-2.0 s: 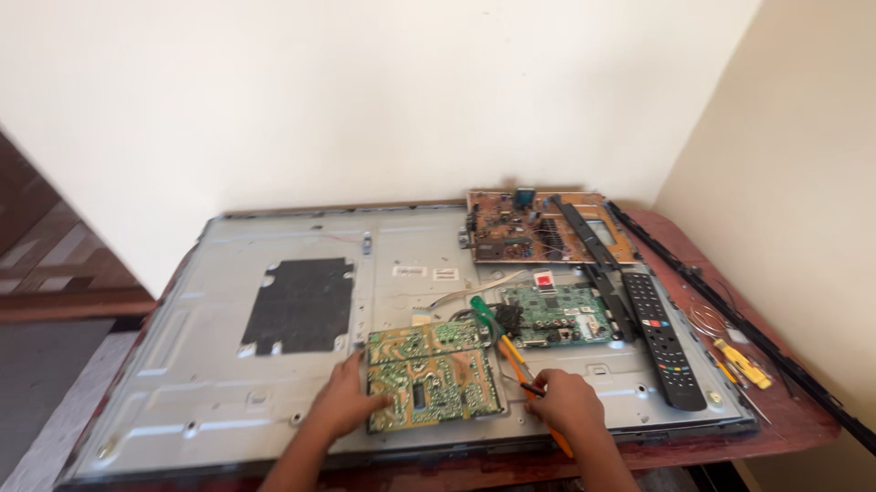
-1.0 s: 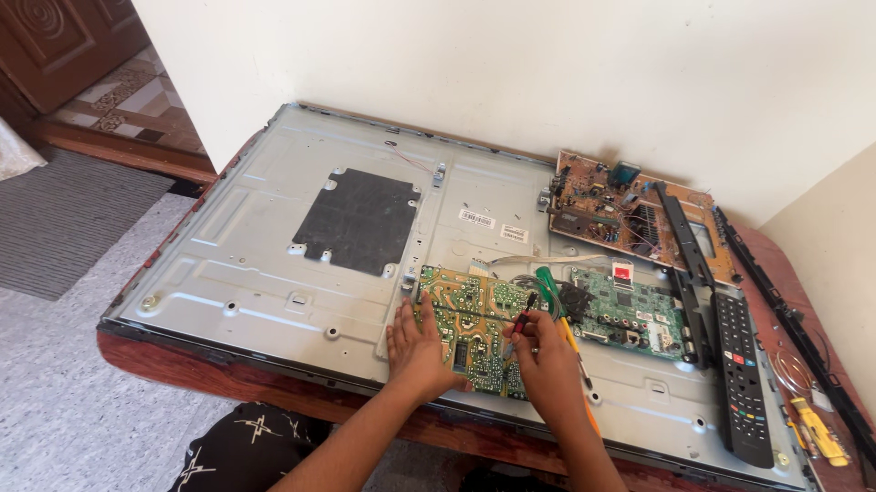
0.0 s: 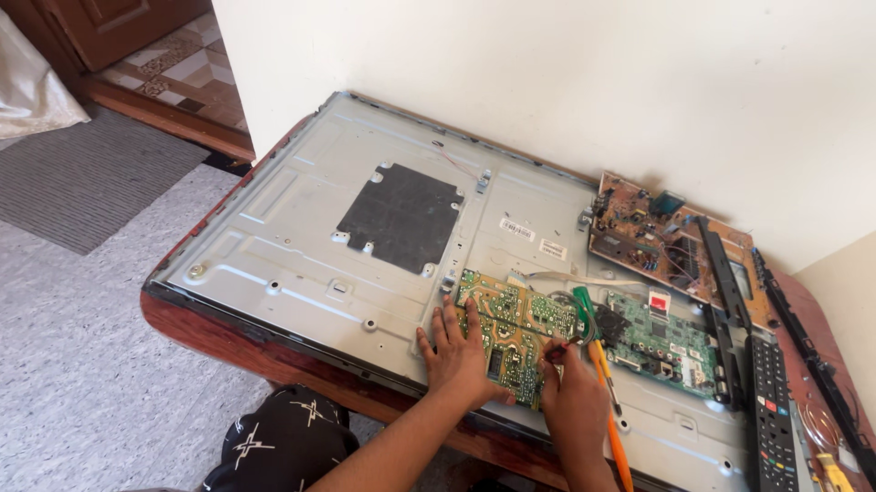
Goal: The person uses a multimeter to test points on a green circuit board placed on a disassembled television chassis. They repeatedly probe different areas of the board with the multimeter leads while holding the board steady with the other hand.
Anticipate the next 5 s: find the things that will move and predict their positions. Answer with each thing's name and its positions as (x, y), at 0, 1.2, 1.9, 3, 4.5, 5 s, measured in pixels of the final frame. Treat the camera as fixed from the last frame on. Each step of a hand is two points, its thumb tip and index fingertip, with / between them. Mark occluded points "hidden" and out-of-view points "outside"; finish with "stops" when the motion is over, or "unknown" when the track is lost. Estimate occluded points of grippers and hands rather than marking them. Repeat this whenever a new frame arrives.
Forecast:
small red-and-black probe tool: (561, 350) (561, 346) (563, 336) (566, 331) stops
right hand: (548, 363)/(554, 354) (550, 366)/(554, 355) (553, 355)/(559, 343) (551, 348)/(558, 337) (550, 343)/(554, 331) (549, 339)/(556, 330)

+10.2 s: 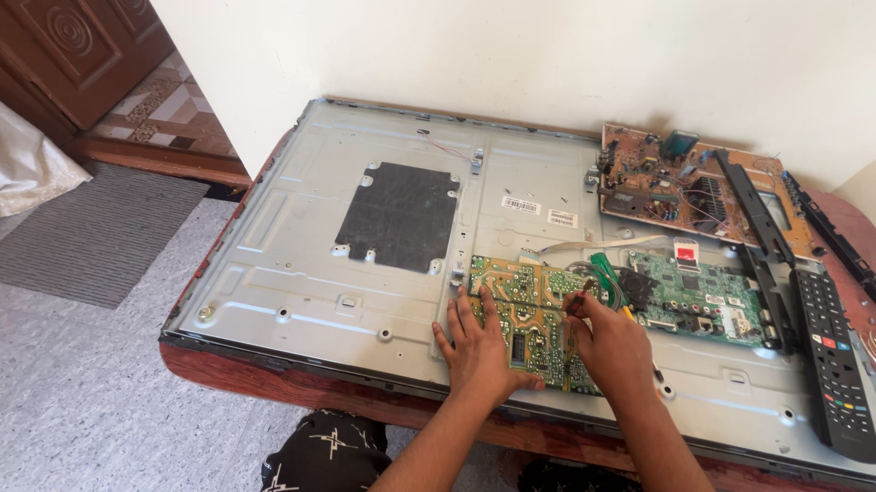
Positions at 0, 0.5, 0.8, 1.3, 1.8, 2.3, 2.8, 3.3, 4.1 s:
small red-and-black probe tool: (578, 301) (579, 300) (573, 295) (571, 290) (574, 290) (556, 280) stops
right hand: (572, 321)/(572, 306) (568, 321)/(572, 310) (563, 311)/(567, 299) (560, 308)/(561, 296) (557, 307)/(565, 300) (544, 297)/(548, 286) stops

